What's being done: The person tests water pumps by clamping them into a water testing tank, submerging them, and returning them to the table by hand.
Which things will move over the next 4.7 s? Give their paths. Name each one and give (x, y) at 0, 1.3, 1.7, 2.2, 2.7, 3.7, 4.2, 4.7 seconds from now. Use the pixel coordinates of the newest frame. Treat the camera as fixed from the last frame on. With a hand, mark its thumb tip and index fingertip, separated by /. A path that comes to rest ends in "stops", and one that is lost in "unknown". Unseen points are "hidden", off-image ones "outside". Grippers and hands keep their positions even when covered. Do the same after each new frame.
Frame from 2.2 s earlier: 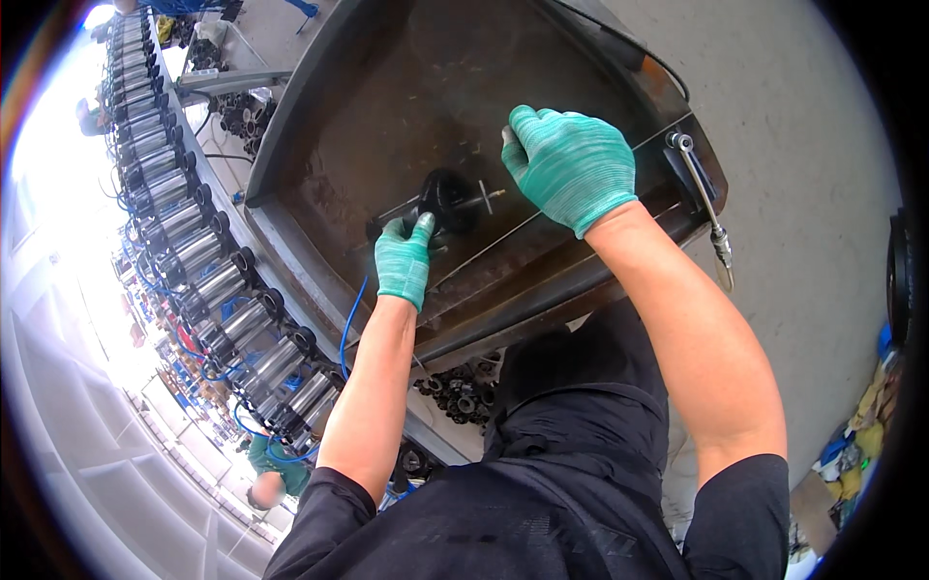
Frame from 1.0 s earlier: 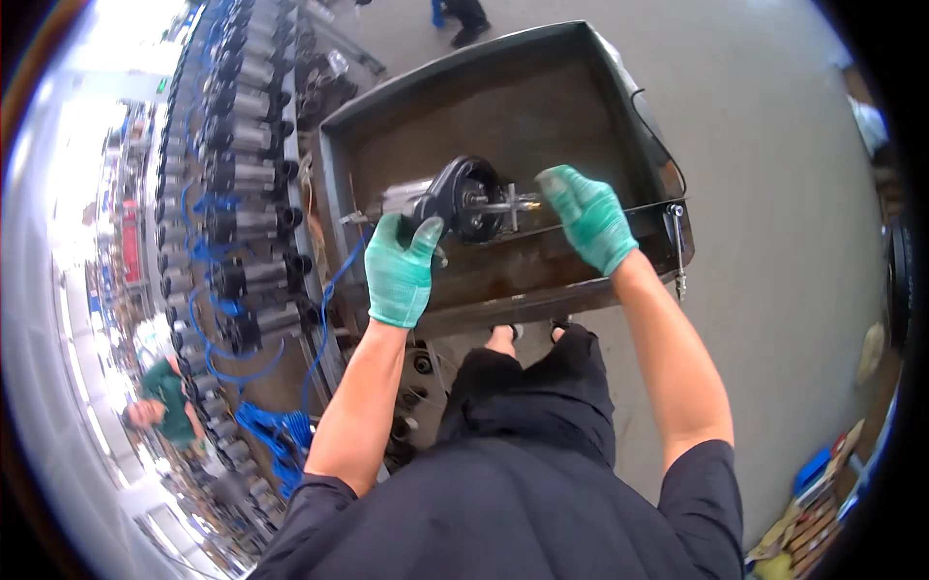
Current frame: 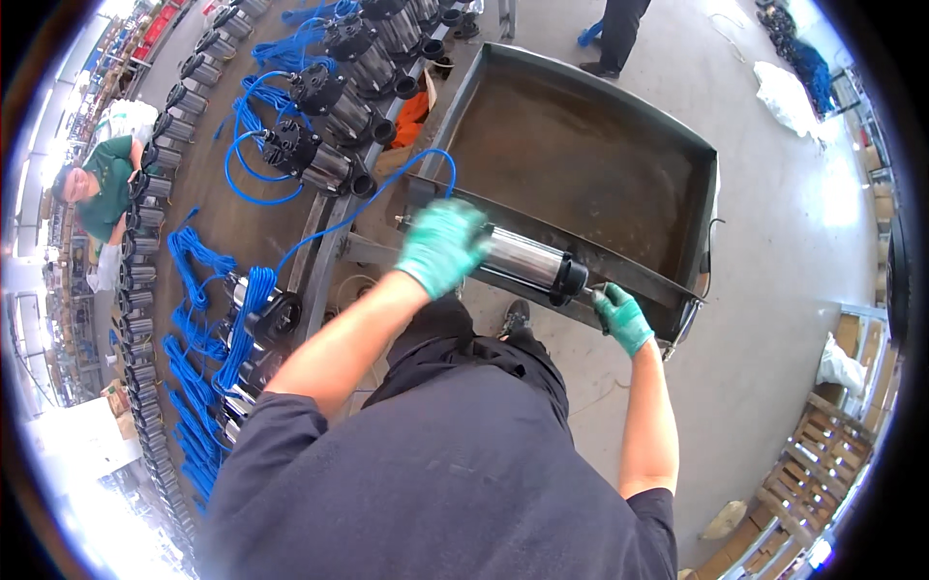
metal T-handle test fitting: (594, 293) (607, 301) (611, 303) (607, 300) (606, 298) (682, 322) hidden hidden
metal T-handle test fitting: (405, 222) (441, 232) (440, 232) (439, 230) (431, 230) (418, 199) hidden hidden
left hand: (492, 243)/(477, 219) (421, 212)/(429, 211) (424, 217)/(428, 226) (431, 209)/(434, 219) (414, 210)/(417, 219) (423, 202)/(425, 191) (444, 157)/(452, 170) (371, 154)/(420, 152)
right hand: (593, 292)/(591, 294) (615, 301)/(612, 292) (600, 313)/(595, 296) (612, 285)/(606, 281) (604, 311)/(594, 290) (668, 330)/(682, 332) (566, 269)/(586, 251) (590, 274)/(599, 261)

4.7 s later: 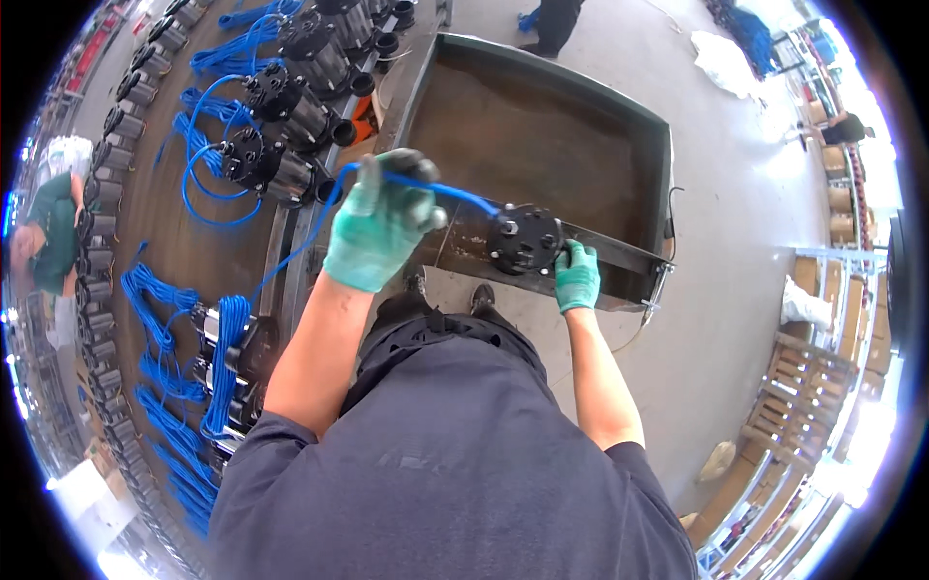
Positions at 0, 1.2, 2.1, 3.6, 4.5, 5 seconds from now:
steel and black water pump with blue cable: (525, 241) (453, 233) (550, 234) (240, 273) (235, 280) (235, 280)
steel and black water pump with blue cable: (271, 167) (271, 167) (271, 167) (271, 167) (275, 165) (364, 225)
left hand: (361, 156)/(416, 151) (294, 190)/(326, 191) (233, 329)/(215, 310) (99, 354)/(77, 328) (218, 136)/(250, 129) (311, 201)/(350, 213)
right hand: (565, 254)/(571, 241) (523, 243)/(520, 228) (566, 252)/(560, 234) (257, 280)/(258, 269) (554, 290)/(550, 283) (516, 260)/(512, 249)

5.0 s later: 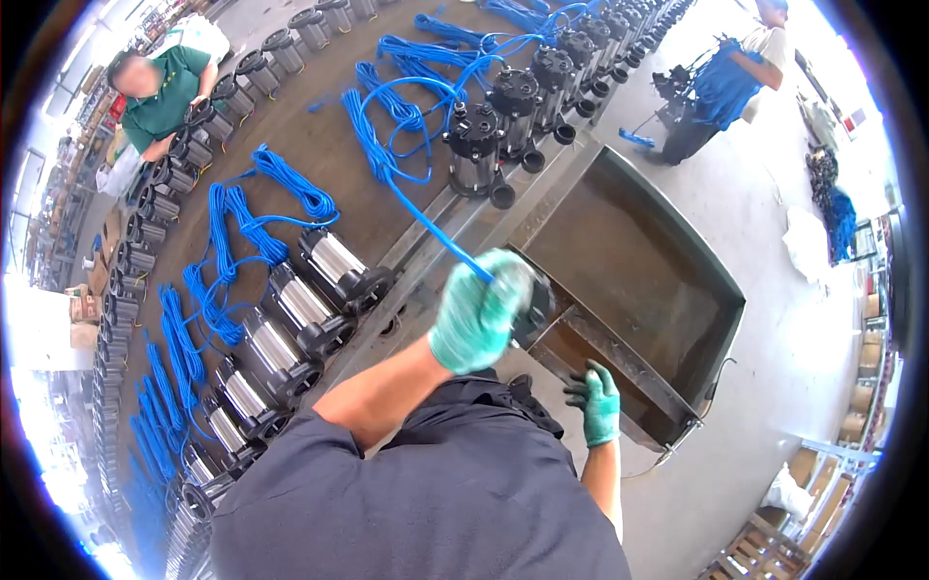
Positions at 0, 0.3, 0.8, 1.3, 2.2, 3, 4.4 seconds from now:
steel and black water pump with blue cable: (517, 297) (576, 358) (572, 348) (559, 336) (556, 333) (556, 330) (556, 338)
metal T-handle test fitting: hidden hidden hidden (668, 431) (618, 398) (619, 389) (614, 392)
left hand: (524, 270)/(530, 290) (604, 305)/(588, 337) (524, 279)/(515, 292) (537, 327)/(523, 302) (537, 332)/(523, 299) (537, 330)/(522, 297) (537, 335)/(522, 308)
right hand: (592, 371)/(589, 360) (604, 393)/(607, 374) (622, 376)/(632, 362) (651, 431)/(657, 437) (619, 405)/(622, 397) (641, 385)/(626, 381) (619, 401)/(626, 385)

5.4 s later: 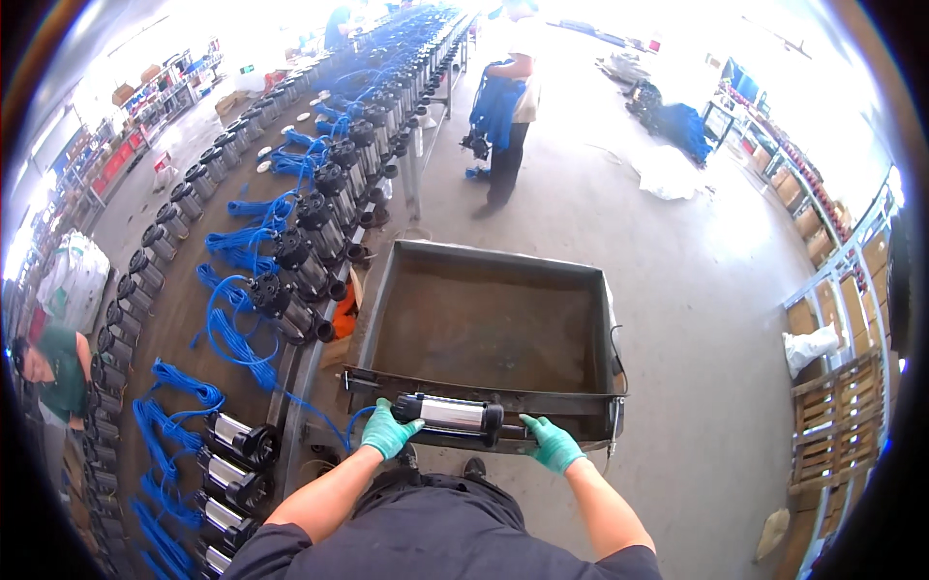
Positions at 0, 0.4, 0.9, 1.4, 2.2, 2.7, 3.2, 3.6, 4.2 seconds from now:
metal air chuck with hose: (617, 418) (617, 418) (617, 418) (615, 418) (547, 448) (542, 447) (548, 450) (614, 420) hidden
left hand: (421, 424)/(394, 407) (423, 424)/(395, 407) (422, 425)/(395, 409) (413, 418)/(391, 403) (412, 422)/(386, 403) (414, 423)/(386, 403) (414, 422)/(390, 405) (406, 422)/(382, 404) (341, 369)/(345, 374)
right hand: (524, 440)/(526, 411) (524, 419)/(528, 426) (525, 416)/(523, 432) (596, 437)/(616, 436) (547, 420)/(539, 423) (545, 418)/(536, 422) (546, 421)/(541, 421) (619, 406)/(628, 404) (575, 388)/(584, 376)

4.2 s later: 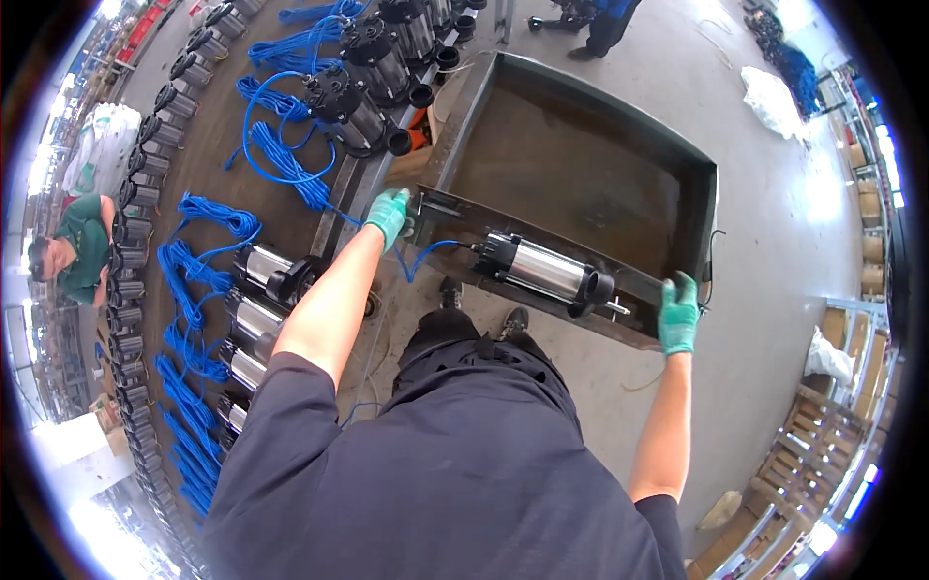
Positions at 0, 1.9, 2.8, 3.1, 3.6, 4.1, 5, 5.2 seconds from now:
metal T-handle test fitting: (433, 206) (455, 239) (448, 237) stops
left hand: (408, 190)/(411, 195) (448, 243)/(456, 236) (432, 251)/(445, 230) (440, 242)/(442, 237) (448, 230)/(433, 232) (443, 235)/(445, 225) (436, 252)/(440, 240) (438, 241)/(442, 224)

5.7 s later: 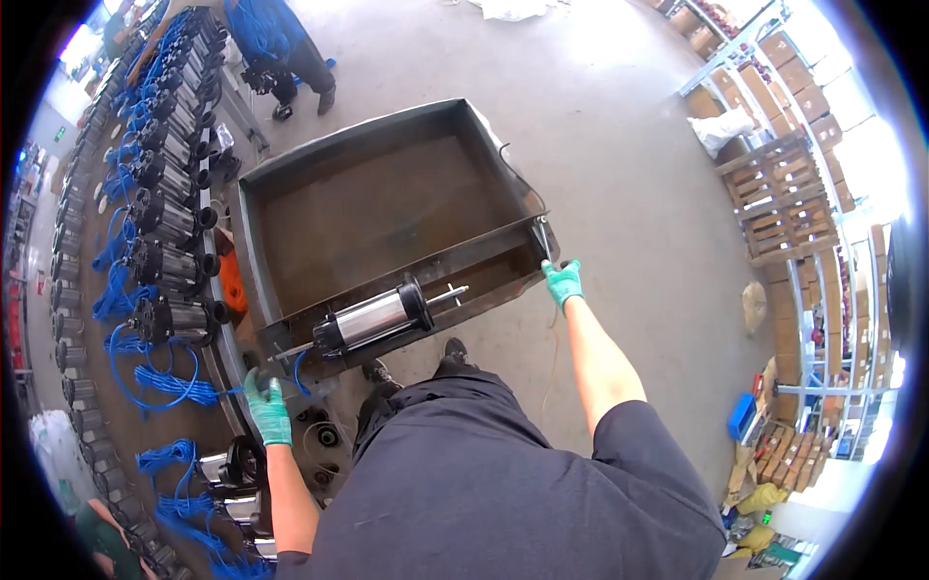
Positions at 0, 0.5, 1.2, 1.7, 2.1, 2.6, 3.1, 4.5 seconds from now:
steel and black water pump with blue cable: (372, 319) (372, 319) (359, 326) (358, 325) (357, 325) (355, 326) (353, 328) (368, 272)
metal T-handle test fitting: (289, 352) (289, 352) (295, 356) (290, 356) (286, 355) (280, 357) (286, 359) (270, 301)
metal air chuck with hose: (546, 244) (364, 319) (279, 390) (272, 396) (273, 399) (277, 398) (471, 273) (499, 268)
left hand: (276, 381)/(257, 366) (342, 325)/(317, 295) (262, 348)/(274, 359) (273, 346)/(283, 360) (278, 347)/(285, 359) (250, 351)/(264, 360) (416, 291)/(413, 275) (230, 385)/(235, 390)
right hand: (550, 259)/(561, 262) (383, 354)/(382, 341) (387, 291)/(388, 284) (388, 288)/(388, 284) (387, 291)/(384, 281) (383, 297)/(380, 288) (489, 301)/(490, 295) (452, 227)/(443, 228)

